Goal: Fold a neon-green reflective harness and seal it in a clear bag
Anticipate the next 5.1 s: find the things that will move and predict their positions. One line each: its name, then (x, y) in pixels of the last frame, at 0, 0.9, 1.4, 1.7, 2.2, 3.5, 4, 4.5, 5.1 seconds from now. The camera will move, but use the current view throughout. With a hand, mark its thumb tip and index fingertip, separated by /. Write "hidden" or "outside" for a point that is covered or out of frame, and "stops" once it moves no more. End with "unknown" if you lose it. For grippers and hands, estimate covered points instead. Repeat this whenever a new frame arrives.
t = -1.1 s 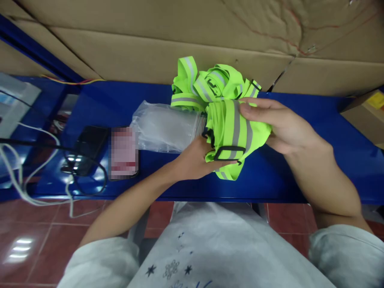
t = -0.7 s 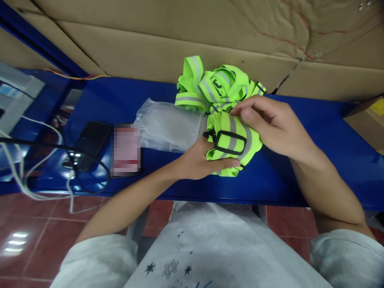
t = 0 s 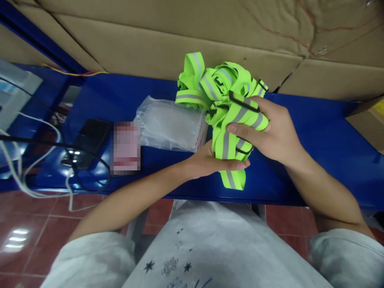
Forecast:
neon-green reflective harness: (235, 138) (224, 155) (230, 156) (231, 154) (224, 152) (265, 128) (247, 134) (252, 133) (259, 125)
clear zip bag: (171, 125) (171, 125) (171, 125) (171, 125) (171, 125) (171, 125) (175, 128) (203, 133) (207, 135)
left hand: (247, 169)/(247, 156) (227, 129)/(231, 133) (243, 156)/(247, 142) (239, 140)/(242, 136) (235, 139)/(230, 136) (214, 167)/(225, 117) (204, 159)/(208, 111) (231, 160)/(230, 111) (236, 161)/(234, 111)
right hand: (226, 127)/(231, 110) (221, 170)/(212, 151) (234, 165)/(227, 164) (236, 168)/(229, 162) (229, 160)/(226, 154) (269, 124)/(265, 115) (245, 132)/(249, 116) (248, 129)/(252, 116) (263, 114)/(263, 111)

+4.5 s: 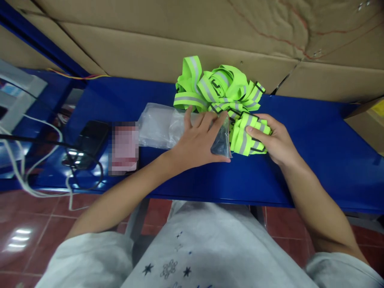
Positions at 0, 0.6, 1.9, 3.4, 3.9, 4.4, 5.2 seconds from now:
neon-green reflective harness: (249, 134) (255, 127) (234, 150) (231, 155) (235, 144) (239, 144) (211, 146)
clear zip bag: (199, 134) (203, 137) (198, 140) (189, 147) (185, 142) (196, 144) (198, 147)
left hand: (228, 162)/(227, 113) (233, 163)/(230, 113) (228, 164)/(227, 130) (223, 171)/(231, 130) (227, 150)/(244, 126) (231, 151)/(251, 132) (227, 149)/(255, 136)
right hand: (245, 131)/(249, 118) (259, 116)/(259, 113) (234, 140)/(232, 136) (229, 159)/(228, 138) (228, 155)/(235, 128) (235, 146)/(237, 127) (222, 151)/(228, 140)

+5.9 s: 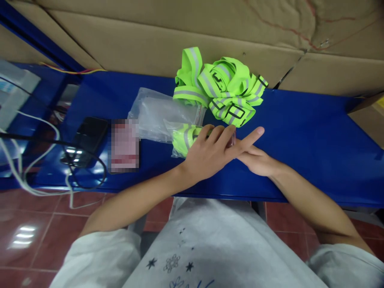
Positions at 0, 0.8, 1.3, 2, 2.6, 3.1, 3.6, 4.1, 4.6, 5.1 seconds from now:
neon-green reflective harness: (195, 141) (205, 138) (202, 154) (205, 153) (206, 152) (205, 157) (204, 162) (208, 157) stops
clear zip bag: (201, 142) (210, 130) (205, 148) (209, 146) (208, 145) (208, 148) (207, 155) (210, 151) stops
left hand: (230, 145)/(260, 133) (226, 142)/(215, 118) (220, 134)/(217, 133) (221, 128)/(215, 130) (225, 137)/(212, 124) (225, 139)/(211, 127) (225, 137)/(218, 133) (227, 138)/(213, 129) (228, 143)/(215, 132) (221, 123)/(219, 124)
right hand: (226, 152)/(218, 152) (230, 146)/(229, 136) (223, 164)/(220, 161) (230, 152)/(226, 142) (233, 142)/(232, 132) (227, 149)/(228, 137) (224, 162)/(223, 165) (236, 145)/(230, 144) (235, 149)/(232, 140) (239, 147)/(239, 145)

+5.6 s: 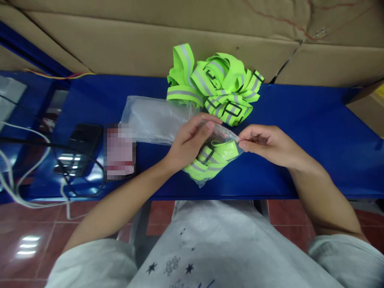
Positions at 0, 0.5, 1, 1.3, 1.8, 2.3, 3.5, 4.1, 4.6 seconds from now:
neon-green reflective harness: (211, 159) (210, 162) (209, 164) (209, 164) (208, 166) (209, 168) (210, 174) (212, 177) (220, 164)
clear zip bag: (212, 154) (211, 155) (211, 157) (210, 157) (210, 158) (212, 162) (215, 168) (216, 172) (223, 162)
left hand: (219, 125)/(220, 124) (227, 147)/(221, 121) (227, 151)/(225, 124) (229, 150)/(224, 122) (229, 151)/(225, 122) (231, 155)/(229, 126) (233, 165)/(238, 132) (231, 170)/(229, 118) (231, 179)/(232, 121)
right hand: (237, 146)/(238, 145) (234, 151)/(240, 149) (235, 150)/(235, 147) (235, 152)/(235, 148) (234, 154)/(239, 151) (229, 154)/(235, 152) (226, 153)/(231, 152) (224, 148)/(227, 151) (235, 135)/(235, 136)

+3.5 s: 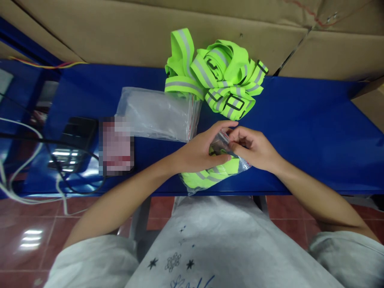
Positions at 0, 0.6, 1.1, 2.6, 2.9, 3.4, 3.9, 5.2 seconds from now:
neon-green reflective harness: (211, 170) (213, 174) (222, 160) (302, 111) stops
clear zip bag: (216, 164) (217, 168) (225, 157) (303, 107) stops
neon-green reflective harness: (230, 102) (230, 102) (230, 102) (232, 105) (237, 116) (228, 127) (227, 138) (233, 143)
clear zip bag: (158, 114) (158, 114) (158, 114) (158, 114) (158, 114) (158, 114) (158, 114) (121, 110)
left hand: (234, 160)/(240, 126) (232, 166)/(231, 111) (233, 175)/(234, 115) (223, 135)/(225, 126) (221, 130)/(203, 102) (222, 134)/(220, 119) (227, 141)/(232, 135) (199, 121)/(205, 119)
right hand: (227, 148)/(232, 147) (225, 144)/(228, 147) (237, 130)/(236, 130) (246, 110)/(241, 101) (261, 101)/(250, 111) (270, 107)/(240, 114) (230, 145)/(223, 128) (255, 181)/(251, 170)

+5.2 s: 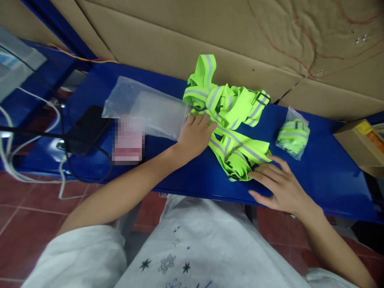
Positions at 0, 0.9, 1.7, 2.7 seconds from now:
neon-green reflective harness: (237, 152) (231, 145) (222, 140) (215, 140)
clear zip bag: (146, 108) (140, 115) stops
left hand: (208, 130)/(213, 128) (225, 150)/(230, 136) (238, 161)/(252, 152) (228, 155)/(233, 148)
right hand: (251, 189)/(249, 179) (267, 170)/(273, 157) (248, 166)/(246, 159) (240, 170)/(238, 175)

